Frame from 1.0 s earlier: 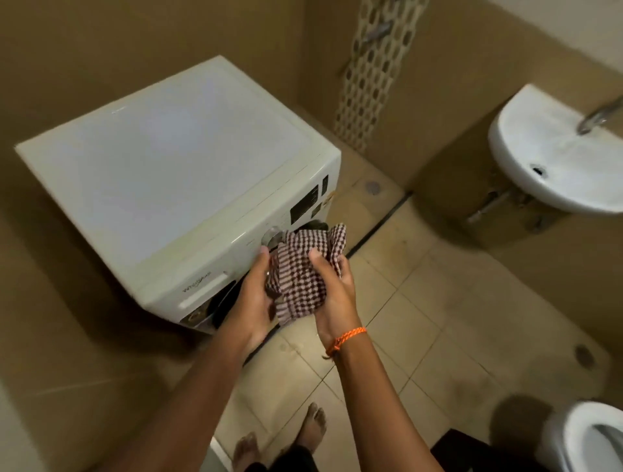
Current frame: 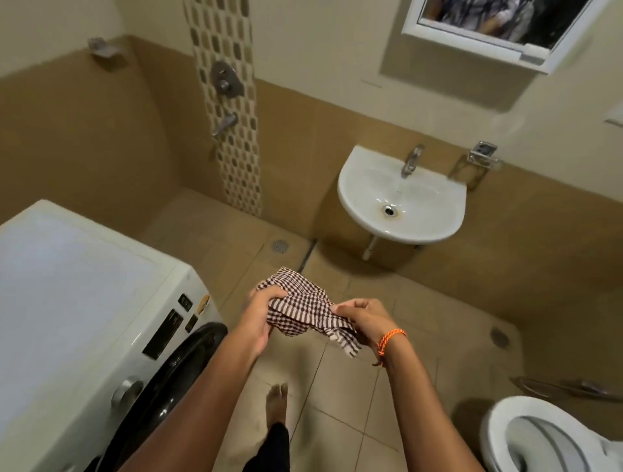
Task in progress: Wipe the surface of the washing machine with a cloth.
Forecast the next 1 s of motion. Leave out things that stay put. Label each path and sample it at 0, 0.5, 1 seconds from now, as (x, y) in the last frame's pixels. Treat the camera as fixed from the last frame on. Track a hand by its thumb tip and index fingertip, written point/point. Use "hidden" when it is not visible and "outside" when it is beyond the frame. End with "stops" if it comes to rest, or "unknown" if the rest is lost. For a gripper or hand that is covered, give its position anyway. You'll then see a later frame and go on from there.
red and white checkered cloth: (306, 308) (365, 213) (453, 178)
left hand: (288, 296)/(284, 288) (347, 188)/(366, 204) (451, 172)/(450, 170)
right hand: (330, 313)/(334, 318) (389, 200)/(387, 200) (467, 177)/(467, 182)

